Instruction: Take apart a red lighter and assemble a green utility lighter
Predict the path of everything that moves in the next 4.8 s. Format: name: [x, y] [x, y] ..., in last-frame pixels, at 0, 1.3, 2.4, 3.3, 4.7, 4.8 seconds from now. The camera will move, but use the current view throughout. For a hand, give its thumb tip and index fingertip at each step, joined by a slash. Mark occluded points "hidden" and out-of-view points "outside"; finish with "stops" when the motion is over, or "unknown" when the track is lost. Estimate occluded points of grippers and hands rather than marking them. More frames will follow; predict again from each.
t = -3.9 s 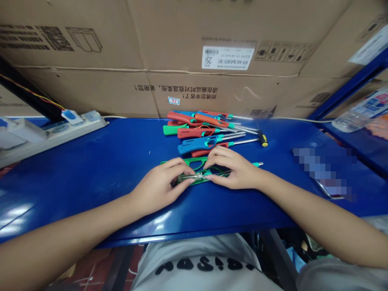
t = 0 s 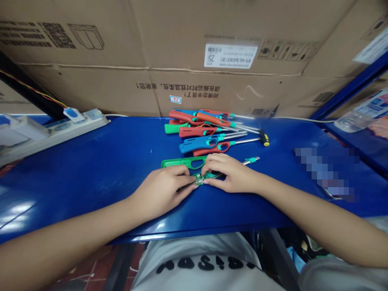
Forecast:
green lighter casing half: [187, 162] [187, 162] [202, 161] [202, 168] [205, 180] [205, 180]
left hand: [195, 186]/[196, 185] [195, 186]/[198, 182] [193, 180]/[199, 174] [192, 178]/[200, 165] [196, 188]/[200, 180] [196, 189]/[200, 180]
right hand: [205, 182]/[204, 178] [211, 174]/[204, 174] [219, 164]/[219, 163] [213, 167]/[210, 158] [215, 189]/[212, 176] [215, 189]/[213, 176]

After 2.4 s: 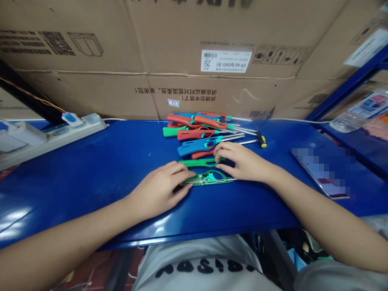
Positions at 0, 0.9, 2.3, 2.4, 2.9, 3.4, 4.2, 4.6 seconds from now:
green lighter casing half: [200, 163] [200, 170] [203, 182] [203, 182] [203, 182] [201, 177] [202, 173] [201, 176]
left hand: [191, 183]/[198, 177] [191, 181]/[198, 168] [194, 191]/[198, 183] [195, 191]/[198, 182] [191, 192]/[197, 182] [194, 188]/[196, 181] [194, 183]/[192, 181] [195, 185]/[198, 174]
right hand: [217, 166]/[217, 165] [211, 169]/[208, 161] [213, 191]/[211, 178] [213, 192]/[211, 179] [213, 191]/[211, 179] [216, 181]/[209, 178] [215, 177]/[218, 176] [213, 178]/[218, 176]

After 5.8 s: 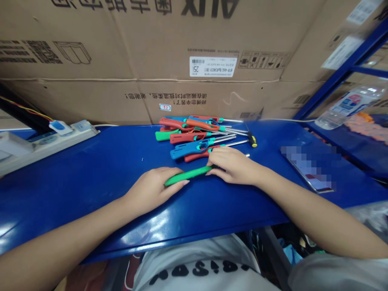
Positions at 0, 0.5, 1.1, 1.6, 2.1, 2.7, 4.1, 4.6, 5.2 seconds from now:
green utility lighter body with metal nozzle: [194, 174] [195, 170] [193, 168] [190, 176] [191, 176] [196, 187] [196, 188] [198, 185] [197, 185]
green lighter casing half: [191, 173] [192, 170] [189, 168] [188, 175] [188, 176] [195, 184] [199, 184] stops
black and yellow screwdriver: [252, 139] [252, 139] [252, 139] [252, 139] [252, 139] [250, 134] [203, 140] [206, 144] [205, 146]
left hand: [187, 182]/[186, 179] [185, 179]/[186, 177] [184, 178]/[182, 180] [188, 184]/[181, 191] [189, 185]/[182, 192] [189, 197]/[191, 179] [189, 198]/[192, 183] [188, 188]/[189, 177] [185, 184]/[186, 185]
right hand: [207, 172]/[209, 170] [217, 167]/[216, 160] [230, 153]/[230, 151] [209, 173]/[210, 172] [211, 175]/[211, 175] [243, 139]/[248, 132] [217, 112]/[208, 126] [217, 111]/[208, 131] [223, 109]/[210, 132]

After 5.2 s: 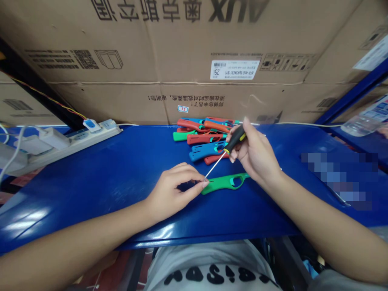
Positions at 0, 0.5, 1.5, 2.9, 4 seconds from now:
green lighter casing half: [222, 183] [222, 183] [222, 183] [215, 186] [215, 186]
black and yellow screwdriver: [230, 147] [233, 147] [223, 159] [233, 160] [234, 162]
left hand: [207, 184]/[208, 185] [206, 184]/[208, 185] [212, 202]/[211, 204] [206, 195]/[210, 182] [205, 189]/[206, 187]
right hand: [252, 111]/[233, 134] [251, 113]/[236, 132] [211, 172]/[209, 140] [213, 171]/[220, 139] [215, 173]/[223, 142]

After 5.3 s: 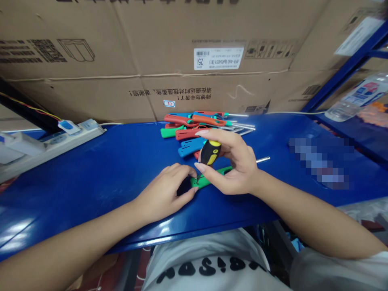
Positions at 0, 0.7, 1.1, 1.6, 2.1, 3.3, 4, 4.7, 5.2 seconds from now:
green utility lighter body with metal nozzle: [204, 182] [204, 182] [205, 183] [203, 183] [201, 183] [211, 179] stops
green lighter casing half: [202, 181] [203, 181] [203, 182] [201, 183] [199, 183] [210, 178] stops
black and yellow screwdriver: [207, 156] [206, 155] [206, 155] [204, 159] [199, 162] [193, 172] [216, 140] [216, 139] [215, 143]
left hand: [196, 189]/[196, 181] [197, 189]/[198, 182] [196, 187]/[196, 183] [198, 190]/[197, 182] [197, 190]/[197, 181] [189, 175]/[192, 177] [196, 180]/[197, 182] [196, 183]/[198, 171] [196, 184]/[198, 172]
right hand: [201, 167]/[200, 135] [199, 167]/[198, 135] [199, 167]/[199, 135] [199, 168]/[193, 139] [193, 173]/[181, 149] [188, 189]/[183, 161] [217, 132]/[222, 107] [217, 134]/[225, 103] [212, 141]/[219, 110]

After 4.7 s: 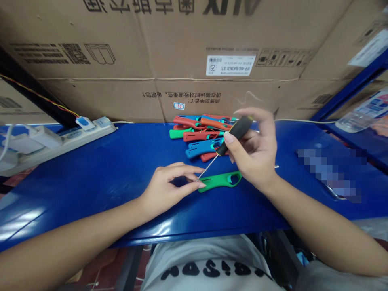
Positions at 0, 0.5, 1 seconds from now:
black and yellow screwdriver: [227, 142] [227, 146] [220, 149]
left hand: [204, 185]/[206, 173] [203, 185]/[206, 174] [207, 194]/[208, 171]
right hand: [229, 138]/[238, 108] [223, 144]/[232, 114] [213, 158]/[217, 120]

